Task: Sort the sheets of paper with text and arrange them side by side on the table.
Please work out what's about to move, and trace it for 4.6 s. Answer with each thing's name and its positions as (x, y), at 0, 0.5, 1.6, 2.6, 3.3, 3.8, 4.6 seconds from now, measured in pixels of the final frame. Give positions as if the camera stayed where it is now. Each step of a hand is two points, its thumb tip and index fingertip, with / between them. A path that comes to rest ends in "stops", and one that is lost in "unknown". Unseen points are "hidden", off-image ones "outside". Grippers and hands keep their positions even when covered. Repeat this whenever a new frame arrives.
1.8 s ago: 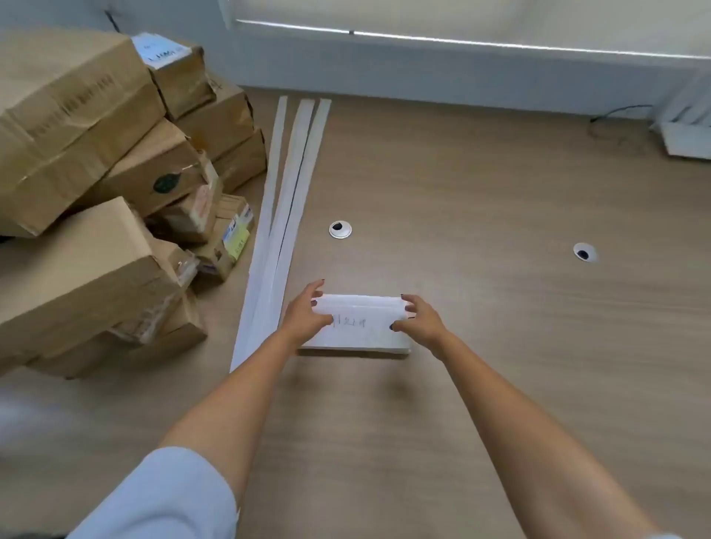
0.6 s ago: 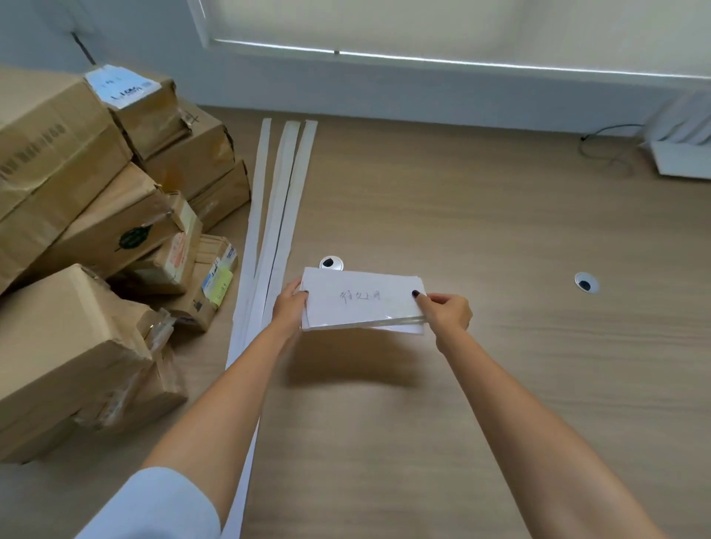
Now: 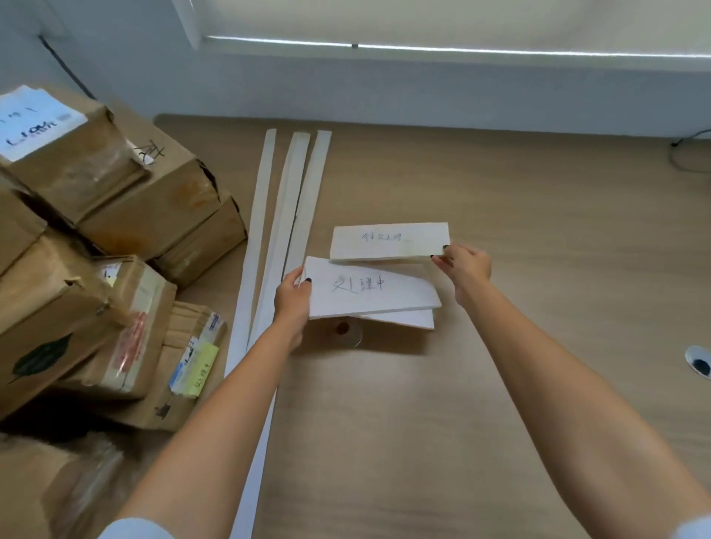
white paper label reading 待处理: (390, 241) (373, 191) stops
white paper label reading 处理中: (370, 288) (371, 258) (510, 326) (523, 213) (493, 198) stops
white paper label reading 已完成: hidden hidden hidden (541, 278) (519, 256) (557, 264) outside
left hand: (308, 279)/(303, 266) (311, 249)/(309, 240) (436, 339)/(428, 308) (462, 285)/(449, 266) (449, 267)/(438, 249) (481, 270)/(462, 249) (710, 368)/(676, 326)
right hand: (442, 255)/(443, 250) (411, 197)/(419, 196) (606, 341)/(612, 349) (574, 218)/(571, 218) (538, 210)/(537, 212) (591, 249)/(591, 244) outside

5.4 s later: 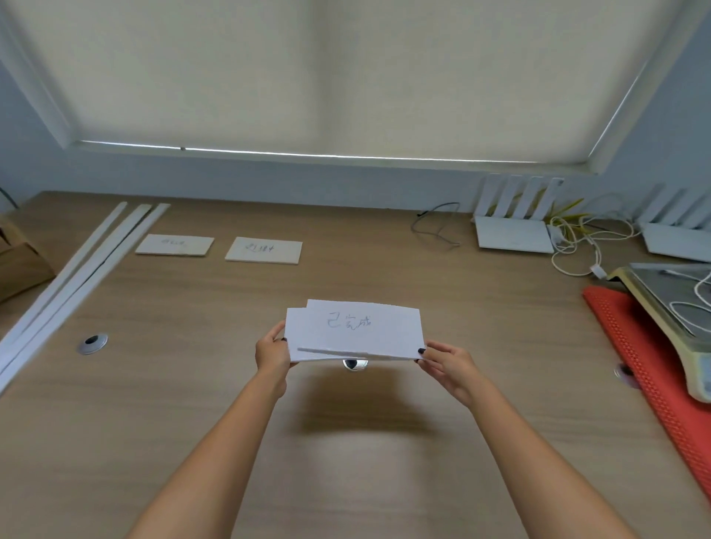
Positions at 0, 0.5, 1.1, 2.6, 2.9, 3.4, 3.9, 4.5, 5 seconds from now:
white paper label reading 已完成: (362, 329) (365, 275) (363, 257) stops
white paper label reading 异常: (298, 339) (341, 336) (345, 317) (482, 322) (489, 316) (482, 300) (468, 266) stops
left hand: (285, 348)/(287, 323) (290, 336)/(293, 319) (299, 319)/(303, 300) (446, 338)/(441, 313) (453, 332)/(446, 308) (453, 307)/(446, 291) (443, 275)/(439, 265) (460, 300)/(451, 284) (506, 386)/(497, 344)
right hand: (419, 353)/(421, 344) (401, 291)/(403, 285) (396, 266)/(400, 265) (556, 331)/(553, 324) (563, 325)/(561, 319) (537, 314)/(538, 307) (512, 278)/(512, 268) (522, 313)/(522, 296) (546, 390)/(544, 357)

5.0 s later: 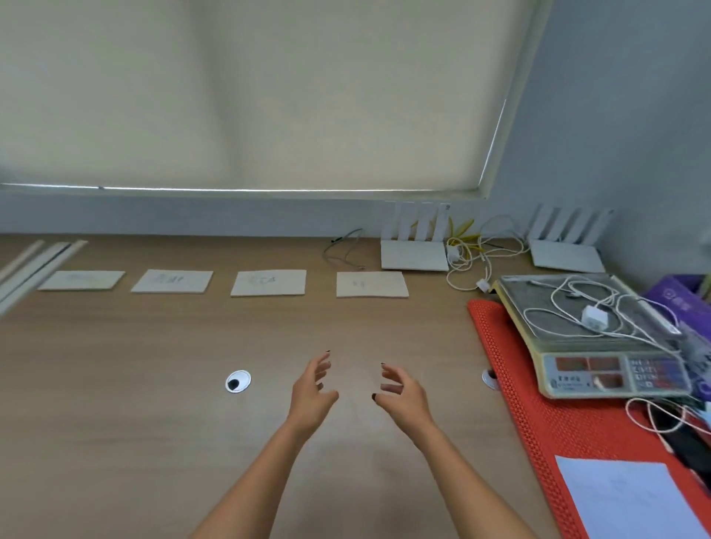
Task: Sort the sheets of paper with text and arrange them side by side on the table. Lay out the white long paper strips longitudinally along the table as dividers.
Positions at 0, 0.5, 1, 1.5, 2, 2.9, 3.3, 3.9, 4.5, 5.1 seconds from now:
long white paper strip: (20, 291) (20, 291) (20, 291) (20, 291) (20, 291) outside outside outside outside outside
left hand: (332, 395)/(332, 356) (180, 461)/(186, 404) outside outside outside outside outside outside outside outside
right hand: (375, 397)/(381, 366) (218, 469)/(245, 420) outside/(68, 473) outside outside outside outside outside outside outside

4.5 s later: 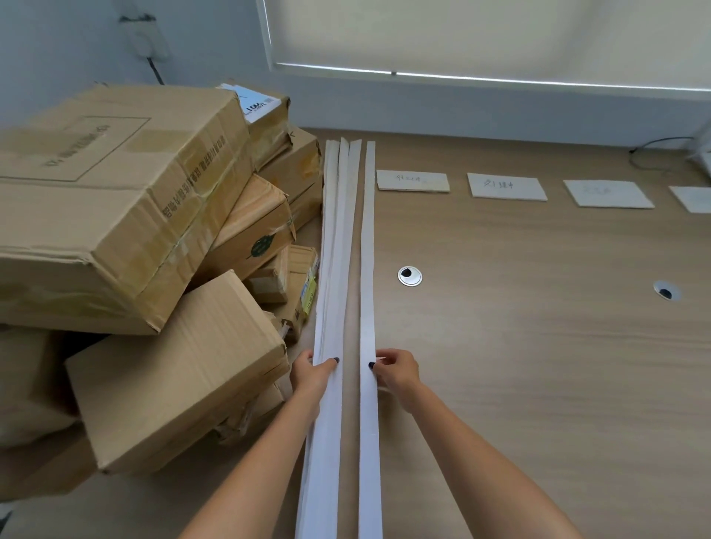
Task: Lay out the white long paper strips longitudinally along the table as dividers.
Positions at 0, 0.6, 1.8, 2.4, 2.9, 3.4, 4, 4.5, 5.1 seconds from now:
long white paper strip: (368, 353) (367, 322) stops
long white paper strip: (331, 345) (341, 340) (525, 338) (502, 325) (496, 322) stops
long white paper strip: hidden hidden (487, 321) (485, 307) (492, 306) (564, 321) (690, 332) (661, 321) (643, 324)
long white paper strip: hidden hidden (496, 325) (493, 310) (499, 306) (572, 322) (659, 319) (645, 305) (645, 297)
long white paper strip: (321, 339) (330, 337) (470, 316) (470, 305) (478, 300) (544, 309) (602, 308) (596, 300) (599, 296)
left hand: (336, 358)/(319, 353) (345, 352)/(331, 345) (521, 341)/(509, 330) (514, 330)/(505, 319) (519, 327)/(511, 316) (601, 347)/(585, 329) (687, 341)/(678, 338) (672, 324)/(665, 321) (669, 308)/(663, 305)
right hand: (377, 366)/(371, 356) (365, 357)/(359, 347) (556, 357)/(541, 351) (531, 339)/(517, 335) (539, 345)/(527, 346) (606, 342)/(601, 341) outside (702, 334)/(690, 327) (682, 336)/(671, 330)

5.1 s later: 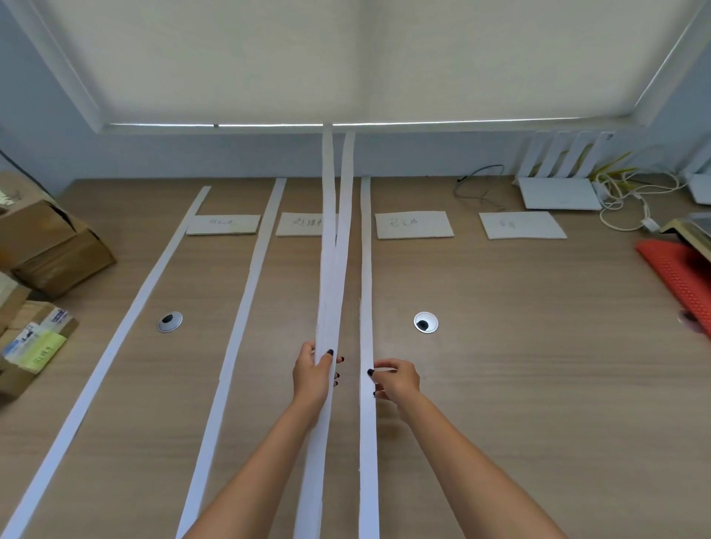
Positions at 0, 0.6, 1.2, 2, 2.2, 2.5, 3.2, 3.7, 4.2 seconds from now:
long white paper strip: (367, 361) (375, 386) stops
long white paper strip: (327, 337) (361, 337) (531, 375) (553, 406) stops
long white paper strip: (331, 333) (365, 333) (495, 367) (523, 358) (554, 360) (632, 373) outside outside outside
left hand: (327, 349)/(327, 346) (368, 353)/(363, 348) (501, 390)/(502, 376) (524, 372)/(532, 367) (552, 374)/(563, 367) (636, 387)/(646, 381) outside outside outside
right hand: (372, 374)/(374, 368) (373, 350)/(366, 356) (554, 375)/(540, 376) (566, 370)/(555, 363) (575, 356)/(563, 359) (650, 377)/(640, 362) outside outside outside

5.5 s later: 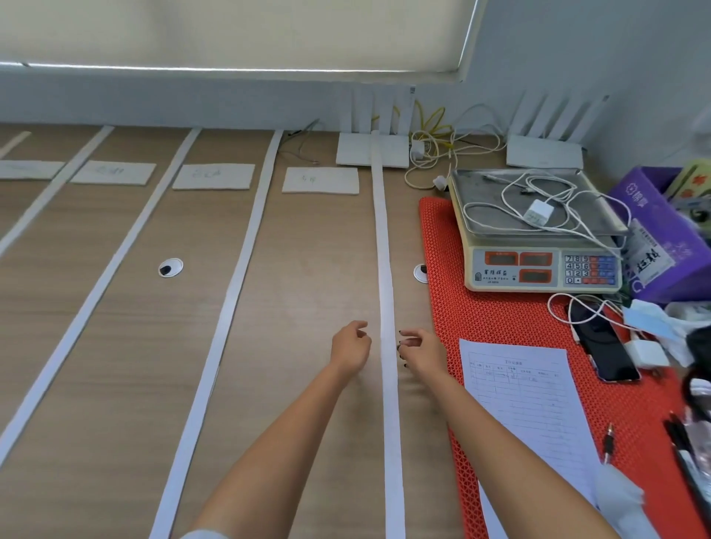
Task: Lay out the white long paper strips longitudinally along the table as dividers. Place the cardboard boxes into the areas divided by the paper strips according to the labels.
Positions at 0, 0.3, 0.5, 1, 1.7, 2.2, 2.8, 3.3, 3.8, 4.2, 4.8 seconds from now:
left hand: (361, 337)/(364, 322) (324, 323)/(328, 295) (275, 315)/(282, 280) (53, 308)/(59, 253) outside outside outside outside outside outside outside
right hand: (402, 349)/(399, 335) (368, 334)/(370, 309) (324, 332)/(337, 299) (91, 317)/(126, 266) outside outside outside outside outside outside outside

